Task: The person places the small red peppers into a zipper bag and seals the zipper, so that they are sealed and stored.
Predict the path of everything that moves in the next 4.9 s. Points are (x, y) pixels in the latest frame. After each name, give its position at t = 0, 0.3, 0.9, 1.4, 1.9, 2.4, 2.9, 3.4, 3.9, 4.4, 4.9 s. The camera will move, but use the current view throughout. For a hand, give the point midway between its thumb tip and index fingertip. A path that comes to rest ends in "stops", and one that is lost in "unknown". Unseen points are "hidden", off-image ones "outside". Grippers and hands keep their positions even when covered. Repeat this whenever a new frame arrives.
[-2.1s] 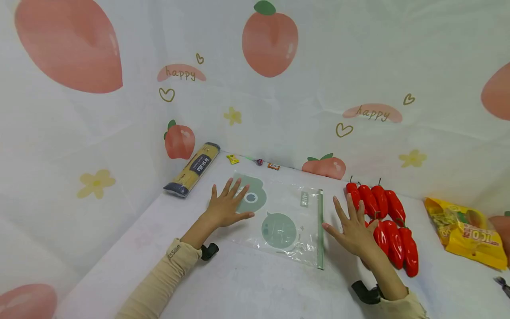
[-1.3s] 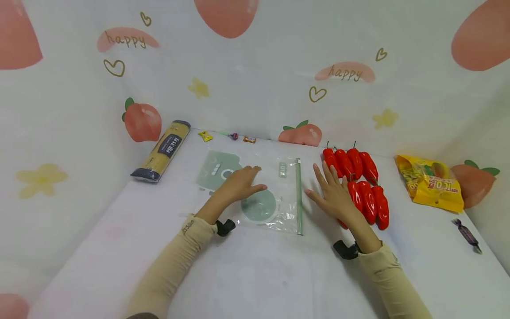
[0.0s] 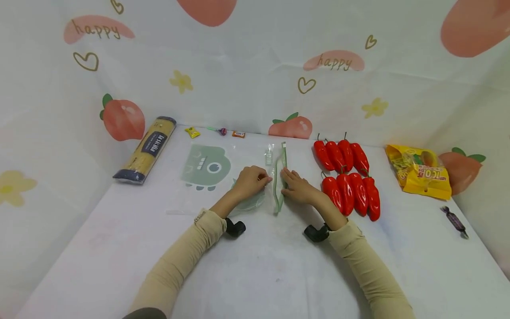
small red pepper: (332, 192) (332, 192) (332, 192) (333, 199) (330, 201) (316, 194) (277, 177) (261, 186) stops
left hand: (268, 181) (255, 172) stops
right hand: (280, 181) (283, 181) (311, 147) (324, 173) (317, 179) (314, 168) (294, 166) (280, 179) (339, 169) (345, 175) (341, 176)

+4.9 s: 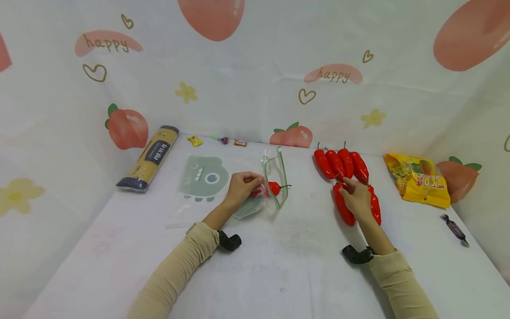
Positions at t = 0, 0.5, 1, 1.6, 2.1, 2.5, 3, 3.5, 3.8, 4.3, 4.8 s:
small red pepper: (343, 205) (331, 202) (291, 171) (266, 182) stops
small red pepper: (360, 200) (360, 200) (360, 200) (360, 200) (360, 200) (360, 200) (351, 204) (319, 183) (297, 162) (263, 173) (256, 170)
right hand: (342, 183) (330, 181) (306, 162) (280, 183) (332, 171) (354, 175) (344, 183) (329, 166) (313, 154) (281, 168) (295, 166)

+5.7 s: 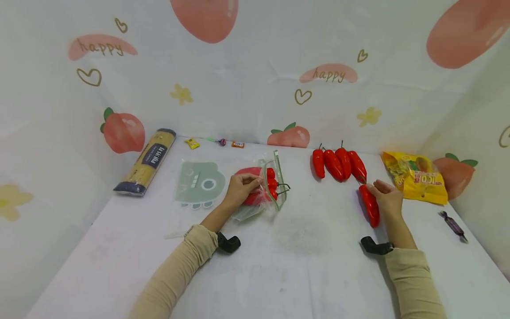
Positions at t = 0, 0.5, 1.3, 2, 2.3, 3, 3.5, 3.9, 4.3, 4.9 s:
small red pepper: (370, 205) (336, 198) (281, 186) (265, 182) (266, 185) (266, 185) (266, 185) (266, 185) hidden hidden
small red pepper: (318, 163) (318, 163) (318, 163) (318, 163) (318, 163) (314, 162) (307, 162) (297, 165) (283, 174) (267, 177)

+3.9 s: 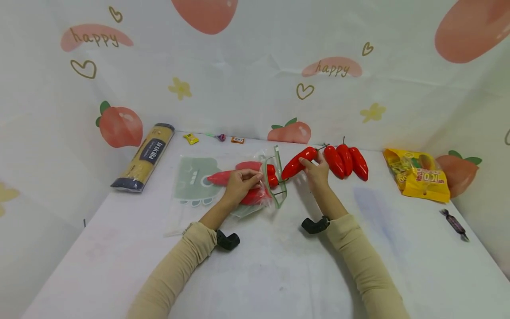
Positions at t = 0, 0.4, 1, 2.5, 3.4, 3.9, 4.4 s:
small red pepper: (299, 163) (284, 173) (268, 175) (269, 180) stops
small red pepper: (335, 162) (335, 162) (335, 162) (326, 164) (302, 164) (277, 167) (262, 167)
right hand: (307, 153) (301, 161) (283, 168) (326, 151) (311, 155) (294, 161) (284, 162)

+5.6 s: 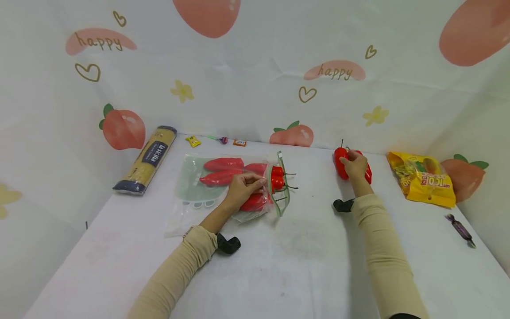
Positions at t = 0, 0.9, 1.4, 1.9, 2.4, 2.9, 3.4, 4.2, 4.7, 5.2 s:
small red pepper: (341, 163) (324, 161) (298, 178) (287, 188) (275, 193) (269, 195) stops
small red pepper: (367, 169) (367, 169) (367, 169) (367, 169) (367, 169) (367, 169) (367, 169) (360, 165) (357, 163) (331, 153)
right hand: (346, 153) (327, 147) (309, 167) (303, 176) (288, 183) (282, 187) (341, 152) (364, 158) (359, 157) (332, 146)

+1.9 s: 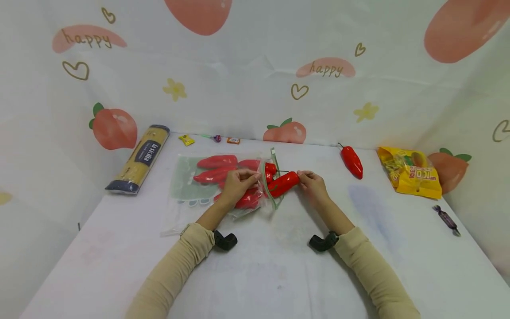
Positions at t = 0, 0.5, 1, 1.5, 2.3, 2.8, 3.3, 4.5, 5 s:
small red pepper: (281, 184) (270, 189) (264, 191) (263, 194) (263, 194) (263, 194) (263, 194) (263, 194) hidden
small red pepper: (351, 161) (351, 161) (351, 161) (351, 161) (351, 160) (349, 159) (324, 148) (282, 176) (269, 180)
right hand: (297, 172) (282, 180) (276, 183) (333, 149) (355, 154) (351, 153) (324, 142) (298, 167) (281, 175)

